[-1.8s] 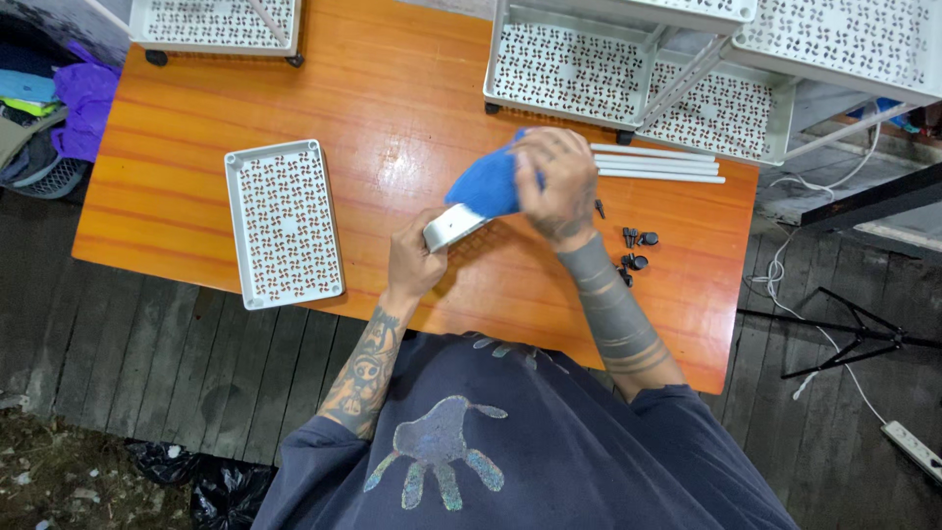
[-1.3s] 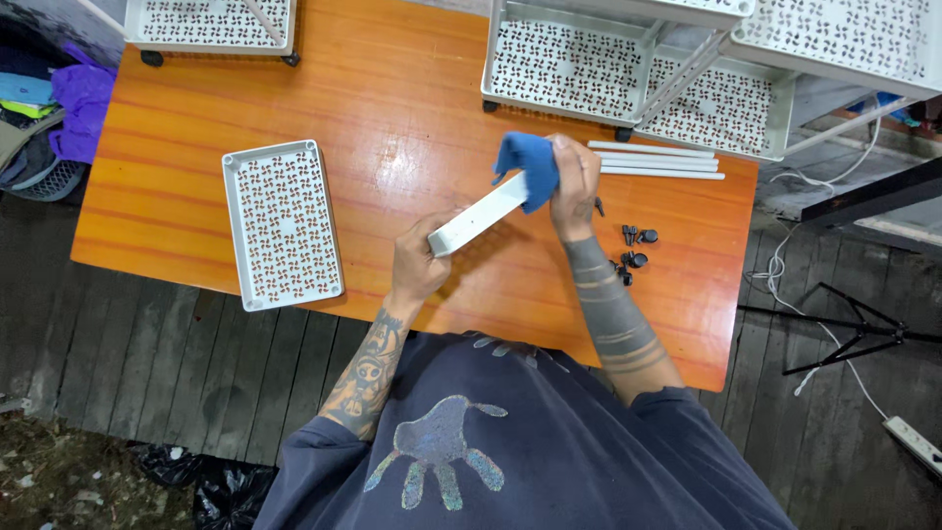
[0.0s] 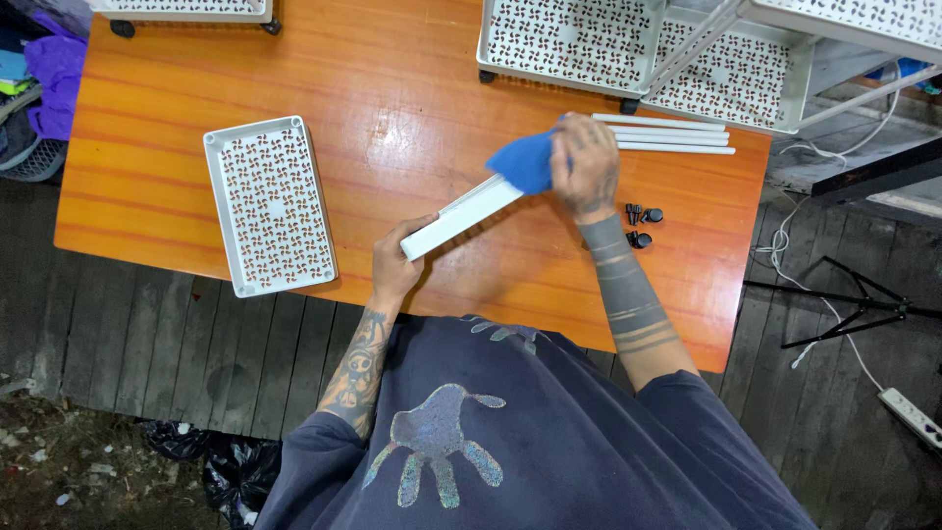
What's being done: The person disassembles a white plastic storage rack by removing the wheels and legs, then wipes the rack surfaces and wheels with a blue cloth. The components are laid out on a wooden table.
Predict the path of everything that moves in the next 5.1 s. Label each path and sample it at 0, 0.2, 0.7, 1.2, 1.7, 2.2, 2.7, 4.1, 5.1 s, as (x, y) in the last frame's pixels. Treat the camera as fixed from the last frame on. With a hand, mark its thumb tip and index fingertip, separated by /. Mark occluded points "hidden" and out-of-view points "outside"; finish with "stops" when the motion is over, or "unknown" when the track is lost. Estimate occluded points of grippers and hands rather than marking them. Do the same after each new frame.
blue cloth: (524, 162) (505, 169) (519, 148) (466, 230) (514, 207) (550, 164) (429, 227) (446, 223) (503, 139)
white perforated plastic tray: (490, 197) (484, 197) (488, 187) (495, 189) (481, 195) (475, 194) (471, 186) (496, 199) (496, 199)
left hand: (423, 238)/(429, 220) (419, 235)/(422, 219) (420, 236)/(423, 220) (437, 235)/(439, 219) (428, 254)/(439, 219) (424, 253)/(419, 207) (425, 244)/(401, 188) (453, 266)/(415, 195) (456, 269)/(407, 196)
right hand: (552, 142)/(552, 136) (507, 161)/(507, 150) (540, 135)/(539, 127) (480, 235)/(476, 219) (530, 194)/(530, 194) (565, 150)/(571, 146) (434, 259)/(428, 230) (462, 251)/(443, 227) (518, 166)/(505, 137)

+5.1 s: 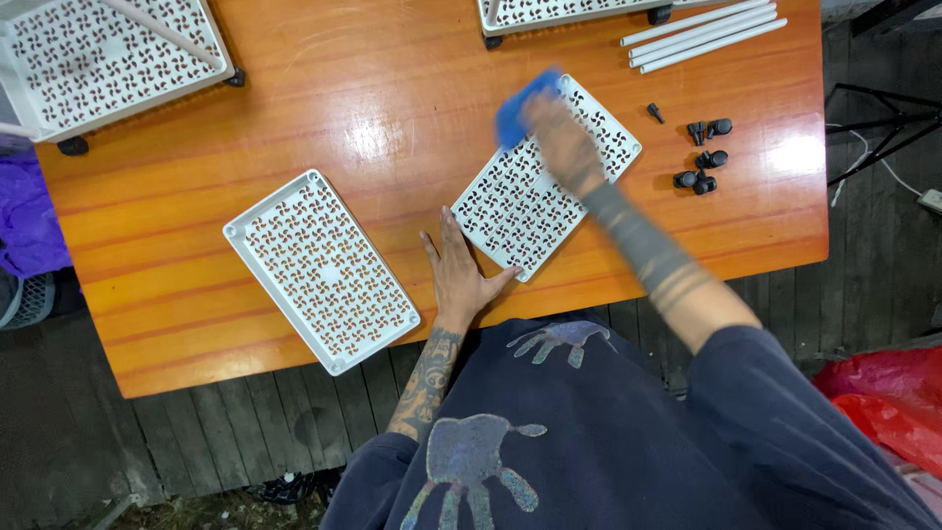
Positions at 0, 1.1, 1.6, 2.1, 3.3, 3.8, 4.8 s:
blue cloth: (521, 110) (575, 110) (529, 204) (526, 240) (676, 254) (724, 256) (709, 222)
small black peg: (655, 112) (655, 112) (655, 112) (655, 112) (655, 112) (633, 150) (685, 244)
left hand: (519, 269)/(446, 214) (521, 271)/(457, 215) (522, 276)/(460, 220) (520, 271)/(456, 217) (556, 231)/(529, 190) (604, 153)/(614, 133) (654, 249)/(652, 244)
right hand: (547, 135)/(523, 108) (600, 130)/(580, 105) (563, 219)/(532, 204) (532, 269)/(513, 252) (683, 233)/(671, 232) (727, 240)/(717, 216) (703, 217)/(713, 206)

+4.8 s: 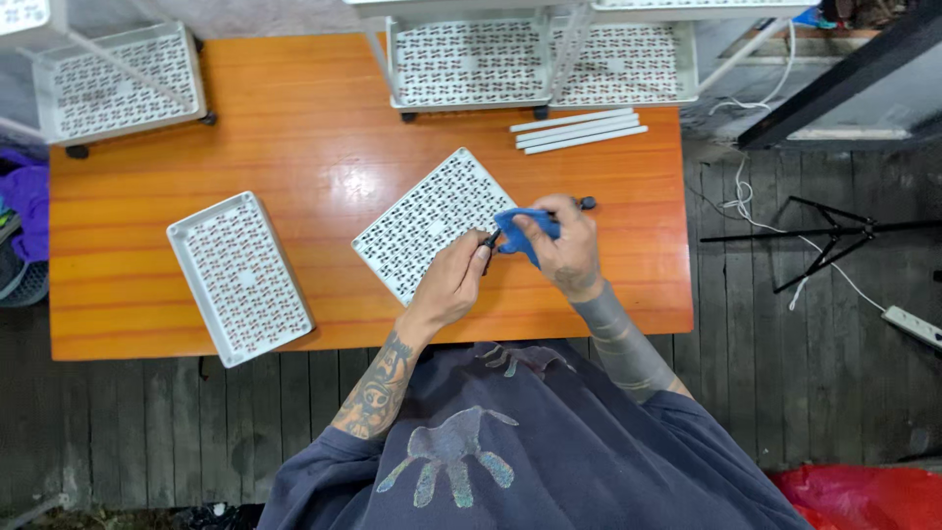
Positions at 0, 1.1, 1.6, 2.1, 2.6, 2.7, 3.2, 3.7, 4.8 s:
blue cloth: (524, 231) (447, 261) (460, 275) (449, 272) (446, 278) (442, 280) (437, 277) stops
small black peg: (490, 241) (412, 246) (410, 260) (398, 253) (396, 254) (402, 261) (394, 261) hidden (402, 247)
left hand: (485, 252)/(489, 251) (419, 254)/(426, 233) (421, 261)/(424, 243) (410, 262)/(405, 246) (403, 268)/(404, 252) (407, 272)/(410, 254) (404, 268)/(403, 251) (400, 271)/(401, 257) (400, 258)/(400, 242)
right hand: (516, 225)/(528, 219) (435, 249)/(443, 235) (447, 252)/(455, 240) (436, 256)/(443, 242) (437, 260)/(445, 249) (434, 269)/(442, 256) (432, 269)/(439, 257) (430, 262)/(435, 249) (428, 268)/(429, 256)

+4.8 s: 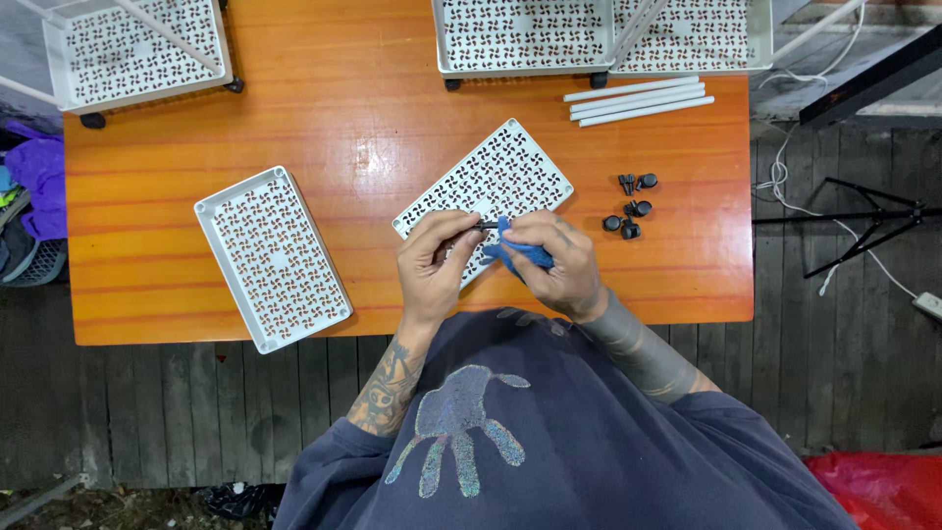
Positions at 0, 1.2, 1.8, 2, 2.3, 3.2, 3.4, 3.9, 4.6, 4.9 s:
blue cloth: (520, 255) (524, 225) (517, 223) (516, 235) (517, 236) (591, 282) (588, 293) (594, 302) (608, 307) (619, 326)
small black peg: (489, 225) (499, 213) (492, 219) (490, 214) (488, 209) (545, 178) (568, 185) (573, 199) (581, 199) (580, 181)
left hand: (476, 236)/(477, 219) (485, 231)/(490, 218) (482, 229)/(493, 213) (484, 230)/(494, 214) (482, 230)/(480, 213) (529, 194)/(535, 188) (547, 198)/(552, 192) (554, 210)/(551, 206) (558, 209)/(553, 204) (562, 203)/(570, 187)
right hand: (510, 247)/(513, 234) (514, 221)/(518, 208) (512, 218)/(518, 205) (509, 223)/(516, 211) (505, 220)/(517, 209) (590, 246)/(595, 245) (589, 264)/(592, 265) (596, 274)/(600, 275) (612, 280)/(614, 282) (629, 295)/(633, 296)

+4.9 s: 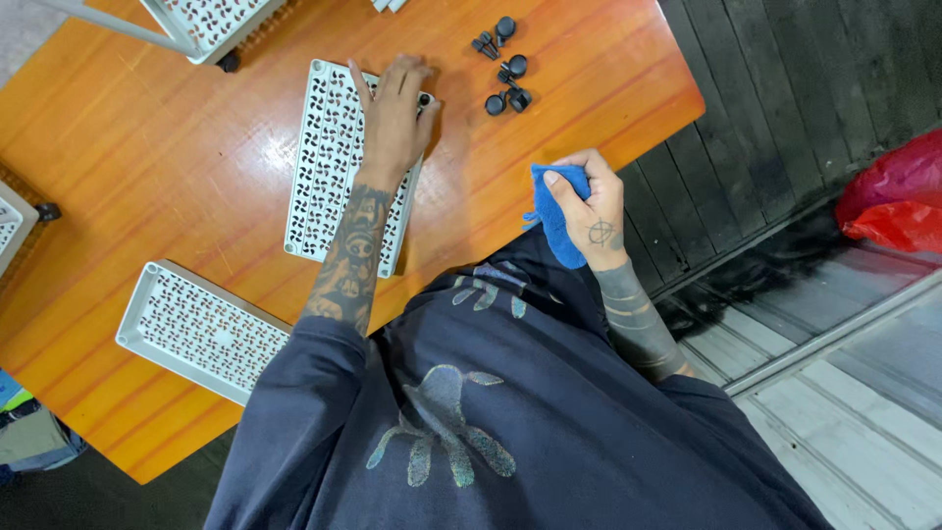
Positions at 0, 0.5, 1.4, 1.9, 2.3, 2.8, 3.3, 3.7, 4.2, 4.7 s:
blue cloth: (558, 212) (603, 191) (667, 102) (573, 124) (527, 168) (444, 127) (437, 149) (444, 177) (486, 169) (572, 134)
small black peg: (505, 74) (502, 76) (497, 79) hidden hidden hidden hidden hidden (415, 147) hidden
left hand: (437, 102)/(432, 78) (485, 78)/(494, 72) (485, 98)/(481, 84) (501, 126)/(490, 114) (484, 179)/(490, 167) (430, 150)/(421, 131) (395, 152)/(386, 139) (409, 158)/(405, 140) (437, 150)/(428, 128) (515, 113)/(505, 94)
right hand: (551, 172)/(558, 170) (595, 153)/(599, 150) (642, 74)/(642, 69) (545, 108)/(547, 89) (483, 125)/(489, 129) (418, 107)/(431, 90) (406, 120)/(417, 104) (427, 157)/(430, 137) (458, 115)/(459, 120) (513, 62)/(517, 91)

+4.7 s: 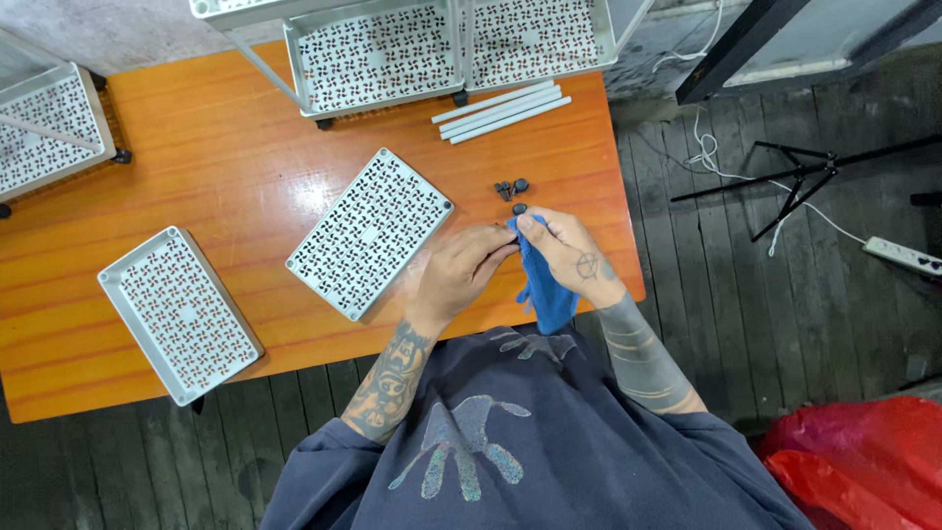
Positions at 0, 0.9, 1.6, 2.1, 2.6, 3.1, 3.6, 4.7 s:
blue cloth: (545, 280) (523, 274) (517, 276) (517, 280) (512, 269) (520, 259) (518, 258) (525, 264)
left hand: (511, 249)/(509, 234) (499, 256)/(495, 244) (489, 252)/(486, 234) (486, 256)/(488, 239) (474, 240)/(486, 232) (490, 248)/(497, 225) (486, 248)/(486, 228) (499, 249)/(494, 234)
right hand: (522, 218)/(518, 236) (513, 249)/(512, 249) (509, 241)/(505, 246) (508, 245)/(505, 253) (511, 251)/(505, 248) (508, 236)/(509, 229) (504, 239)/(510, 230) (509, 232)/(510, 225)

